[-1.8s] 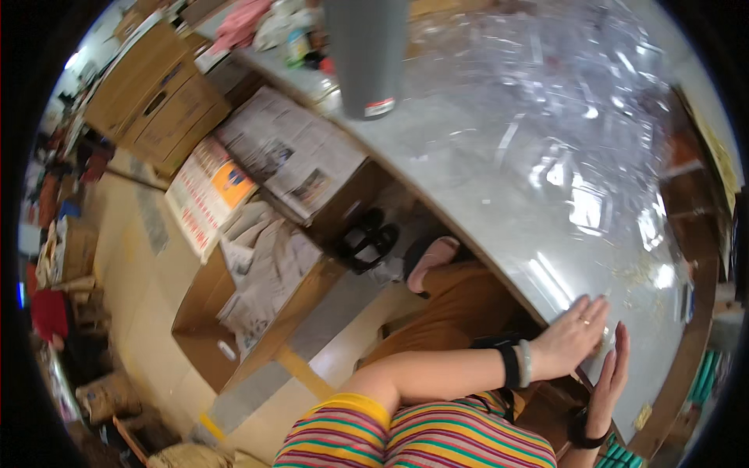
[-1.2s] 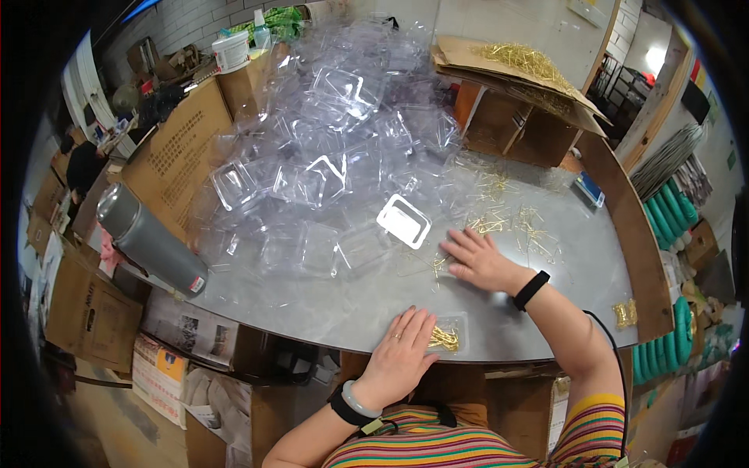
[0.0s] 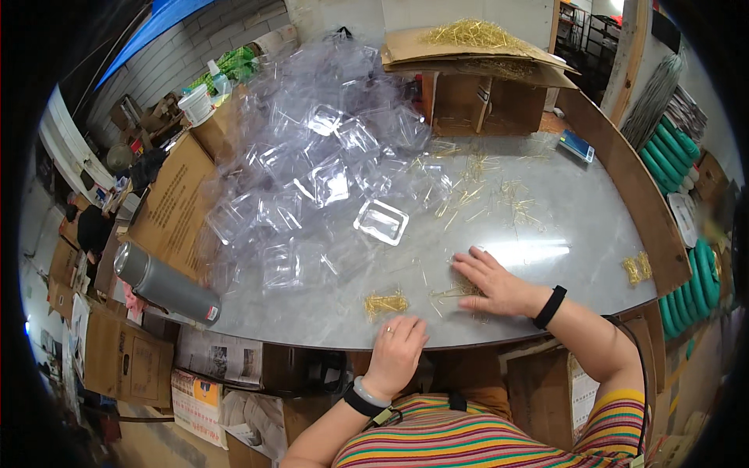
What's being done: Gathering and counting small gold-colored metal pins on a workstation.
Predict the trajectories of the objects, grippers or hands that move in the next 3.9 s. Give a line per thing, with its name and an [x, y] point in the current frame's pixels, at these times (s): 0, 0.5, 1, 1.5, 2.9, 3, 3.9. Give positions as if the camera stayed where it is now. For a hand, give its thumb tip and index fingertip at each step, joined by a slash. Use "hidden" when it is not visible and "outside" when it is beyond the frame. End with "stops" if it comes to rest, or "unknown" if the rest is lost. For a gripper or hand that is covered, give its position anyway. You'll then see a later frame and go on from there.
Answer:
bunch of gold pins: [463, 295] [459, 299] [457, 309] [456, 311] [457, 317] stops
left hand: [425, 340]/[423, 323] [440, 328]/[423, 285] [442, 327]/[430, 286] [448, 327]/[434, 286] [456, 332]/[456, 295] stops
right hand: [460, 306]/[457, 265] [478, 316]/[489, 268] [446, 276]/[438, 271] [430, 273]/[416, 267] [473, 319]/[466, 301] [481, 317]/[474, 301] [474, 317]/[464, 301]

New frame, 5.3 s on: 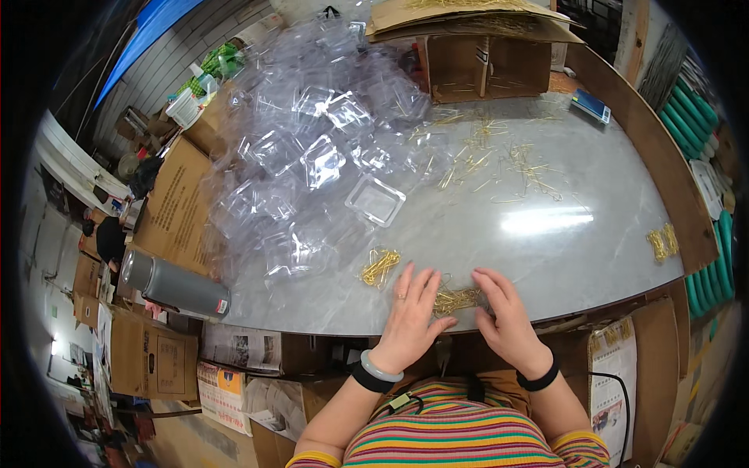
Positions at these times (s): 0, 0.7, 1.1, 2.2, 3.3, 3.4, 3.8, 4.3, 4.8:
bunch of gold pins: [458, 300] [452, 291] [447, 294] [438, 301] [421, 300] [419, 301] [435, 301] [444, 297] [437, 300]
left hand: [450, 318]/[440, 276] [444, 306]/[445, 277] [441, 308]/[442, 278] [436, 313]/[437, 268] [402, 320]/[404, 284] [404, 316]/[409, 282] [433, 313]/[429, 278] [428, 312]/[434, 281] [428, 313]/[421, 268]
right hand: [484, 312]/[475, 275] [470, 313]/[461, 263] [467, 304]/[461, 270] [447, 314]/[446, 291] [446, 313]/[441, 289] [444, 315]/[434, 295] [455, 310]/[441, 289] [453, 317]/[458, 271] [445, 321]/[432, 291]

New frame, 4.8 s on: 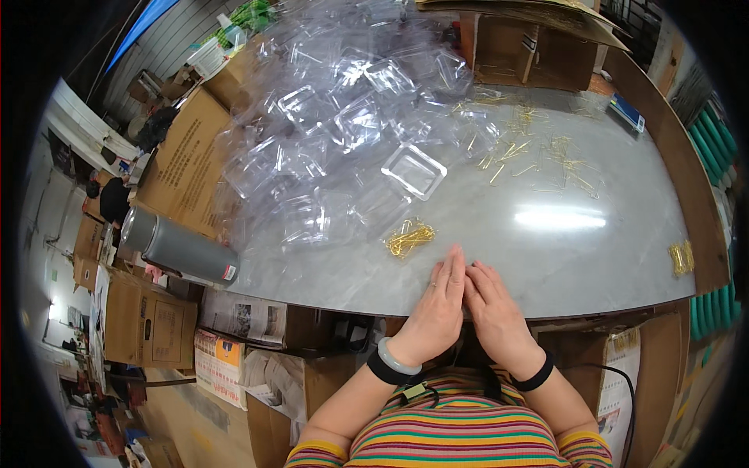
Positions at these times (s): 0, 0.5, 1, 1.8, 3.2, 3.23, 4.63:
clear plastic tray with gold pins: [408, 239] [413, 236] [369, 284] [440, 340] [469, 297] [471, 296] [477, 294]
bunch of gold pins: [468, 285] [460, 287] [482, 280] [453, 298] hidden hidden hidden
left hand: [457, 298]/[458, 249] [398, 253]/[394, 260] [353, 300]/[362, 303] [424, 345]/[426, 350] [453, 313]/[452, 268] [454, 314]/[452, 268] [460, 309]/[464, 284]
right hand: [473, 308]/[463, 275] [481, 300]/[473, 274] [504, 294]/[489, 266] [479, 306]/[460, 287] [464, 310]/[473, 262] [466, 311]/[477, 260] [476, 321]/[492, 283]

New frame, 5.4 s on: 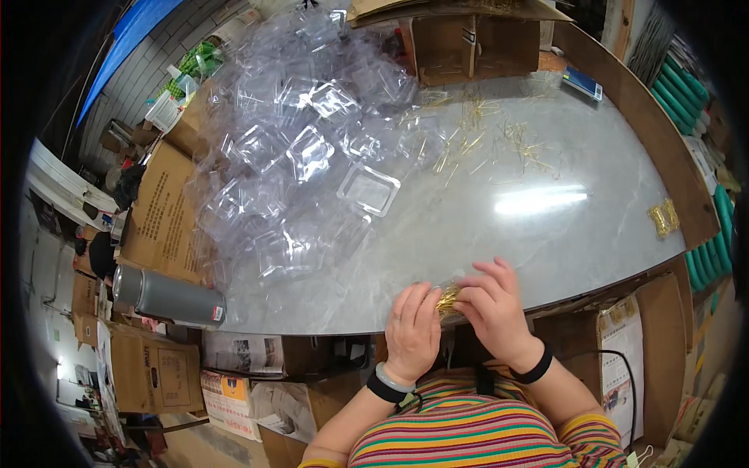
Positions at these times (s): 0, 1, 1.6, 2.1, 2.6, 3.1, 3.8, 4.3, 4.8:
clear plastic tray with gold pins: [448, 301] [459, 287] [455, 295] [449, 298] [441, 307] [451, 296] [458, 292] stops
left hand: [434, 311]/[436, 290] [445, 308]/[428, 274] [460, 317]/[441, 280] [452, 320]/[443, 286] [441, 321]/[426, 281] [451, 318]/[442, 285] [460, 315]/[448, 274] [454, 308]/[453, 273] [454, 310]/[451, 275]
right hand: [462, 306]/[462, 294] [481, 303]/[489, 292] [471, 298]/[472, 266] [458, 316]/[454, 273] [440, 326]/[448, 281] [448, 316]/[454, 280] [479, 301]/[481, 259] [481, 300]/[484, 290] [477, 295]/[483, 261]

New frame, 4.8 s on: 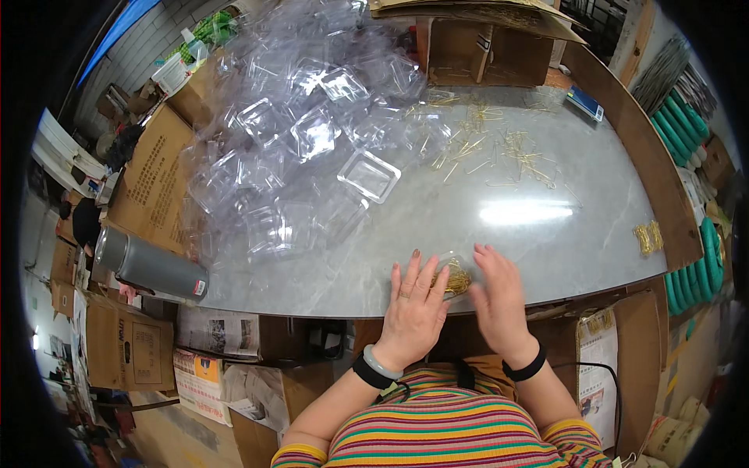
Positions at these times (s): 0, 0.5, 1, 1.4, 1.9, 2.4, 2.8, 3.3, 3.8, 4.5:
clear plastic tray with gold pins: [449, 277] [444, 279] [439, 279] [423, 277] [411, 283] [415, 282] [405, 268] [402, 252] stops
small bunch of gold pins: [523, 158] [523, 158] [512, 199] [499, 237] [490, 243] [479, 250] [470, 256] [475, 282] [469, 285] [465, 274]
left hand: [442, 303]/[442, 268] [435, 309]/[436, 273] [432, 311]/[436, 272] [412, 301]/[420, 265] [404, 304]/[411, 270] [407, 303]/[415, 266] [394, 286]/[392, 248] [444, 316]/[442, 289] [451, 295]/[452, 256] [449, 295]/[457, 269]
right hand: [466, 289]/[476, 256] [524, 215]/[535, 183] [481, 247]/[477, 208] [504, 254]/[509, 211] [430, 231]/[421, 201] [459, 265]/[449, 232] [482, 268]/[477, 235] [485, 298]/[475, 265] [484, 289]/[472, 271] [475, 295]/[468, 245]

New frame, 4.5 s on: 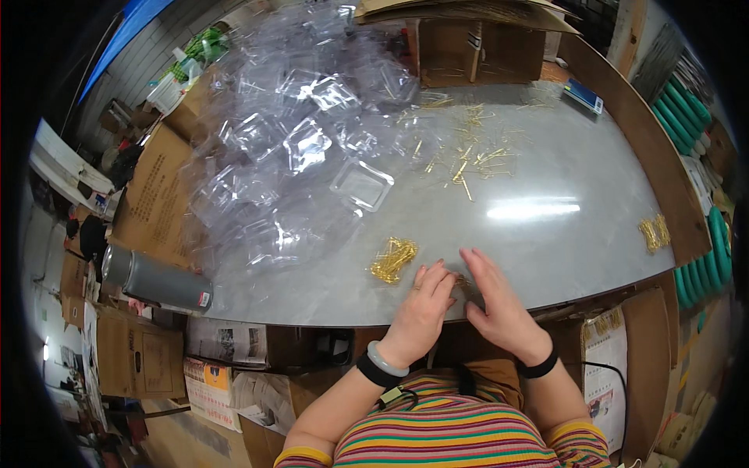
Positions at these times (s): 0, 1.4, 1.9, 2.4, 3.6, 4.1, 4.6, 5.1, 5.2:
clear plastic tray with gold pins: [393, 260] [393, 260] [393, 260] [393, 260] [420, 293] [433, 290] stops
small bunch of gold pins: [460, 282] [458, 307] [459, 318] [448, 320] hidden hidden hidden hidden hidden
left hand: [448, 302]/[455, 276] [443, 311]/[449, 300] [443, 318]/[451, 307] [441, 317]/[447, 306] [419, 317]/[394, 248] [426, 318]/[427, 276] [424, 319]/[429, 287] stops
right hand: [475, 301]/[465, 252] [469, 320]/[468, 295] [468, 327]/[468, 310] [459, 325]/[455, 314] [446, 290]/[448, 280] [451, 303]/[458, 264] [445, 297]/[449, 259] [451, 302]/[455, 267] [444, 309]/[448, 272]

